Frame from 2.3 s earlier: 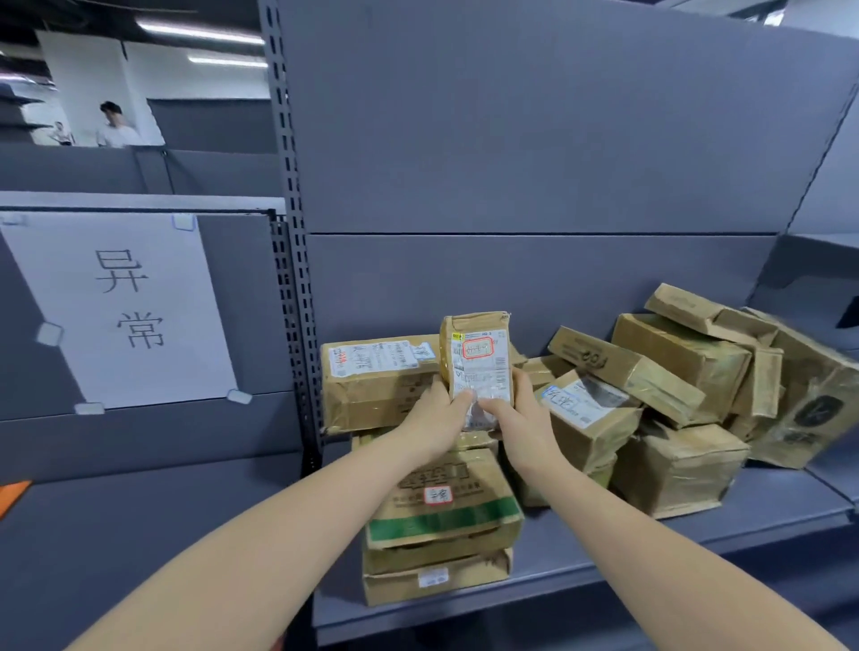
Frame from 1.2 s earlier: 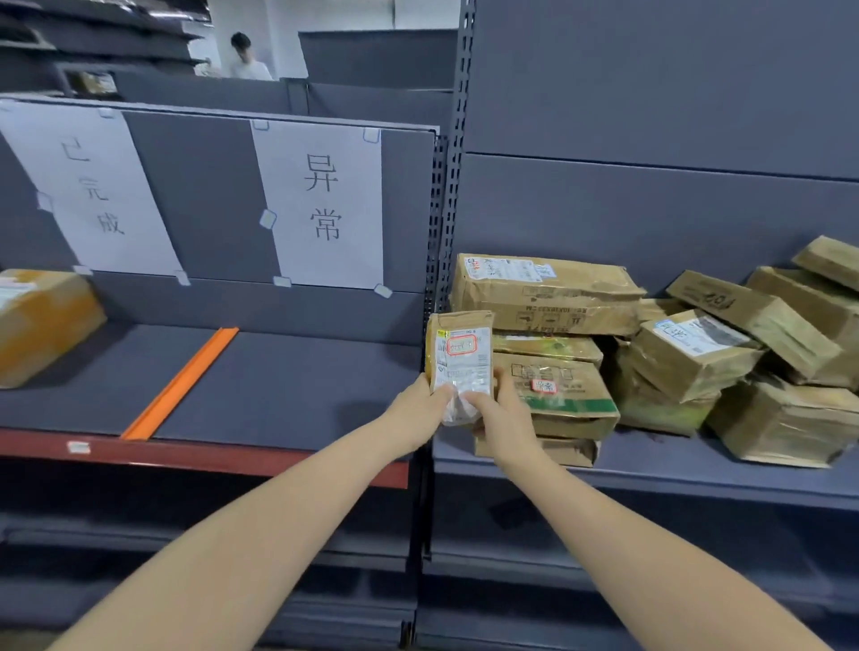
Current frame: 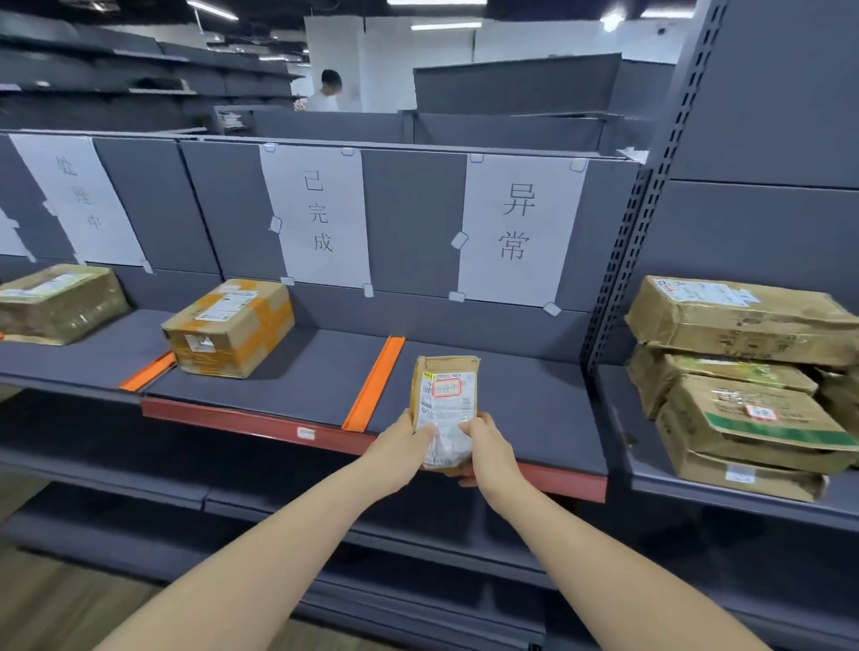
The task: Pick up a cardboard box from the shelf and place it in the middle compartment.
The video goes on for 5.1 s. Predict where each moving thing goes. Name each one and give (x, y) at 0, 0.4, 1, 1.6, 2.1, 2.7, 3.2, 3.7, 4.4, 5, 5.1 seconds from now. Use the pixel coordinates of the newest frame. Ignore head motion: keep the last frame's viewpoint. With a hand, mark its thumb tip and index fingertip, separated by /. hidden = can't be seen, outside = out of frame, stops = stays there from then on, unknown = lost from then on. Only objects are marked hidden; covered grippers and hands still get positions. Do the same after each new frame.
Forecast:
small brown parcel with white label: (444, 408) (358, 402) (299, 371) (183, 367) (69, 368) (79, 320) (91, 302) (83, 295) (102, 298) stops
left hand: (429, 422)/(431, 406) (344, 415)/(351, 398) (291, 387)/(296, 375) (178, 380)/(190, 366) (59, 379)/(82, 362) (69, 330)/(87, 320) (80, 310)/(96, 305) (78, 306)/(87, 311) (98, 313)/(105, 318) (111, 308)/(110, 311) (111, 309)/(110, 311)
right hand: (464, 426)/(455, 416) (379, 418)/(373, 410) (316, 385)/(310, 383) (215, 383)/(205, 380) (105, 386)/(99, 380) (98, 332)/(101, 335) (108, 316)/(112, 318) (94, 307)/(101, 314) (117, 311)/(129, 320) (122, 309)/(137, 319) (122, 309)/(138, 319)

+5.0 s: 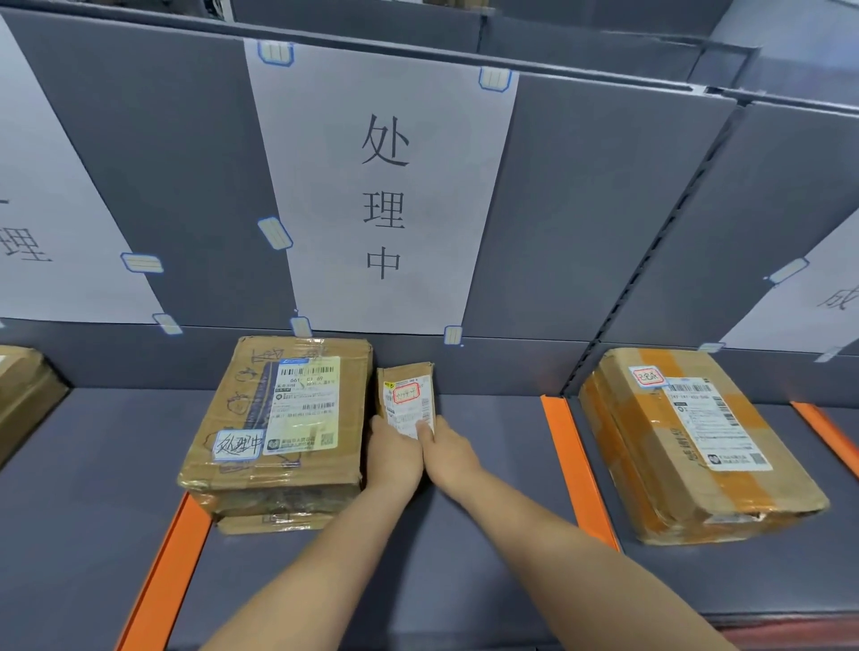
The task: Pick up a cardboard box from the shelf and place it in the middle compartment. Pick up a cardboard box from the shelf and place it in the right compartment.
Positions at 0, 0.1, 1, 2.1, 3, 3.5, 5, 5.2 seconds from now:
left hand: (415, 425)/(396, 425) (413, 426)/(394, 425) (472, 398)/(465, 386) outside outside outside outside outside
right hand: (421, 419)/(423, 424) (421, 419)/(423, 423) (494, 406)/(498, 403) outside outside outside outside outside

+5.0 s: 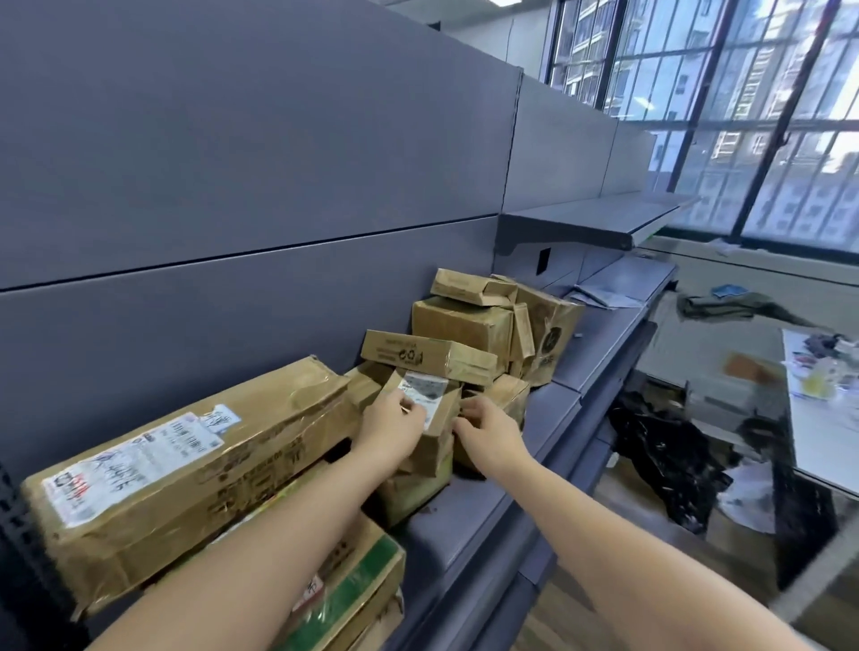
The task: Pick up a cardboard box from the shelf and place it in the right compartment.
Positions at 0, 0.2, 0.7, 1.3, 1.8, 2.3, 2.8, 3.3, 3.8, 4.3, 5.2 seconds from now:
flat cardboard box with green band and white label: (429, 357) (429, 357) (426, 354) (434, 348) (434, 347) (438, 347) (433, 350) (424, 363) (423, 417) (407, 495) outside
left hand: (415, 406)/(417, 416) (427, 372)/(422, 377) (428, 324)/(388, 353) (451, 337)/(416, 350) (434, 352)/(420, 351) (441, 349)/(417, 352) (430, 355)/(400, 360) (413, 377)/(389, 379) (407, 442)/(377, 439) (390, 540)/(344, 522) outside
right hand: (457, 417)/(461, 400) (478, 383)/(481, 371) (466, 355)/(460, 340) (484, 334)/(471, 348) (481, 331)/(473, 333) (479, 340)/(474, 341) (479, 353)/(476, 338) (468, 377)/(462, 362) (474, 438)/(470, 422) (471, 529)/(463, 493) outside

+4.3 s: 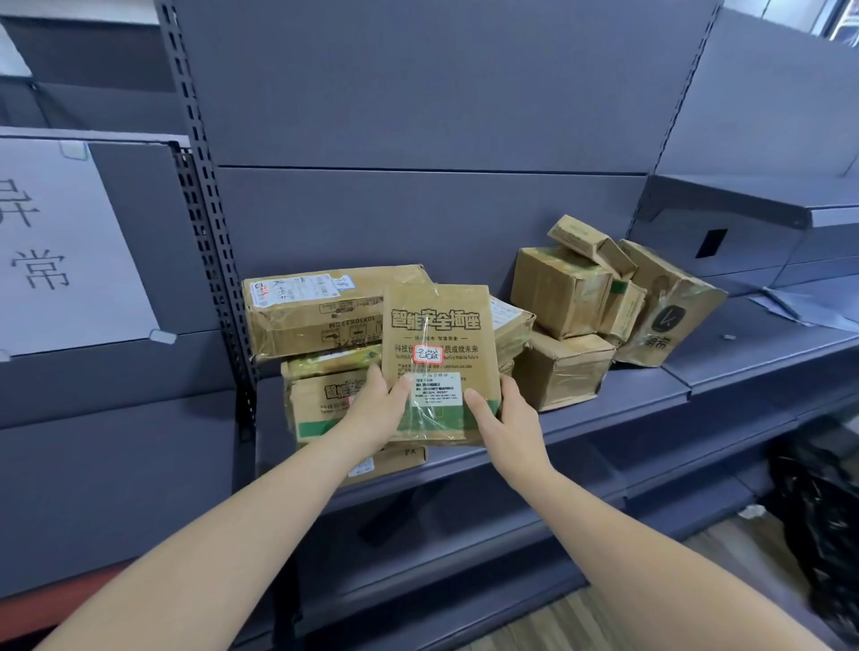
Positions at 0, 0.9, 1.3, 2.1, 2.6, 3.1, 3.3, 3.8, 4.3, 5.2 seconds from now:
flat cardboard box with green band and white label: (439, 361) (371, 423) (296, 456) outside outside outside outside outside outside outside
left hand: (409, 371)/(390, 358) (339, 463)/(309, 440) (234, 526)/(204, 497) outside outside outside outside outside outside outside
right hand: (468, 389)/(479, 373) (420, 473)/(426, 446) (342, 518)/(354, 479) outside outside outside outside outside outside outside

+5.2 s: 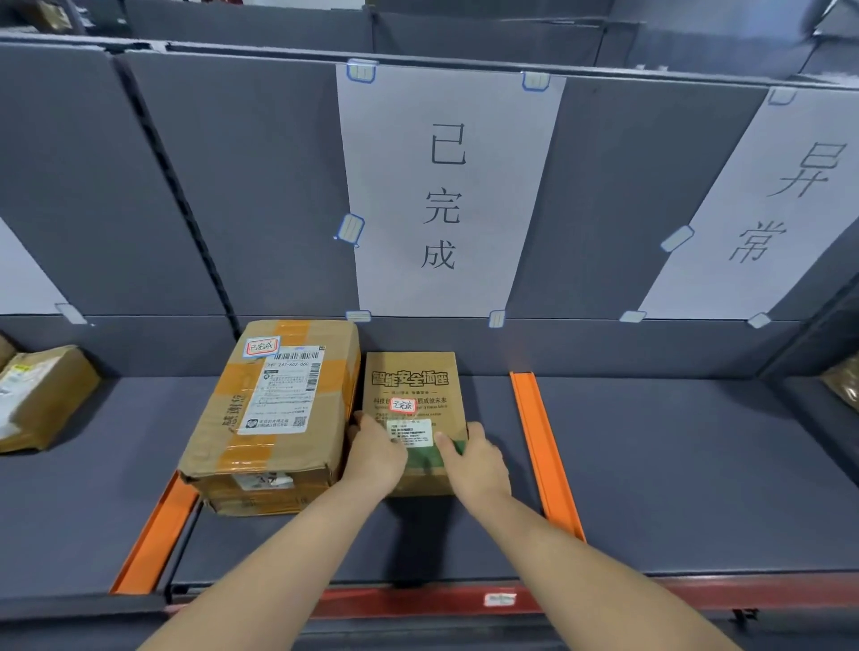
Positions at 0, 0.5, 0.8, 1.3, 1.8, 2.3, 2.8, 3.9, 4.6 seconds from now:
left hand: (391, 439)/(352, 409) (394, 444)/(349, 408) (397, 445)/(356, 398) (436, 406)/(421, 383) (631, 425)/(638, 419) outside outside outside outside
right hand: (440, 430)/(459, 434) (436, 432)/(461, 428) (443, 427)/(464, 429) (508, 421)/(510, 405) (697, 462)/(690, 446) outside outside outside outside

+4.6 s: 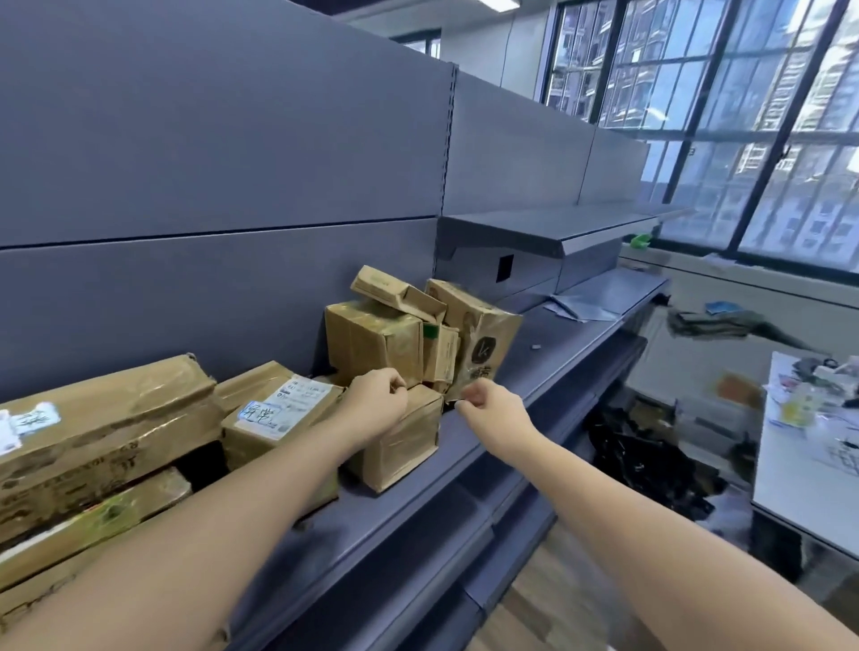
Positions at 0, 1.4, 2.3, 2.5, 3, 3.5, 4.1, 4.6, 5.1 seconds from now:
small flat cardboard box with long green stripe: (399, 294) (402, 293) (396, 280) (390, 289) (385, 282) (382, 287) (370, 254) (368, 264) (384, 298)
left hand: (400, 386)/(409, 391) (398, 270)/(347, 278) (381, 260)/(366, 268) (365, 267)/(356, 282) (387, 267)/(361, 243) (381, 275)/(357, 253) (364, 249)/(334, 255) (360, 263)/(342, 284) (350, 268)/(341, 282)
right hand: (461, 398)/(460, 392) (424, 315)/(422, 285) (426, 298)/(425, 263) (419, 295)/(415, 268) (406, 263)/(390, 241) (403, 261)/(385, 240) (397, 262)/(412, 244) (394, 260)/(389, 266) (407, 275)/(405, 283)

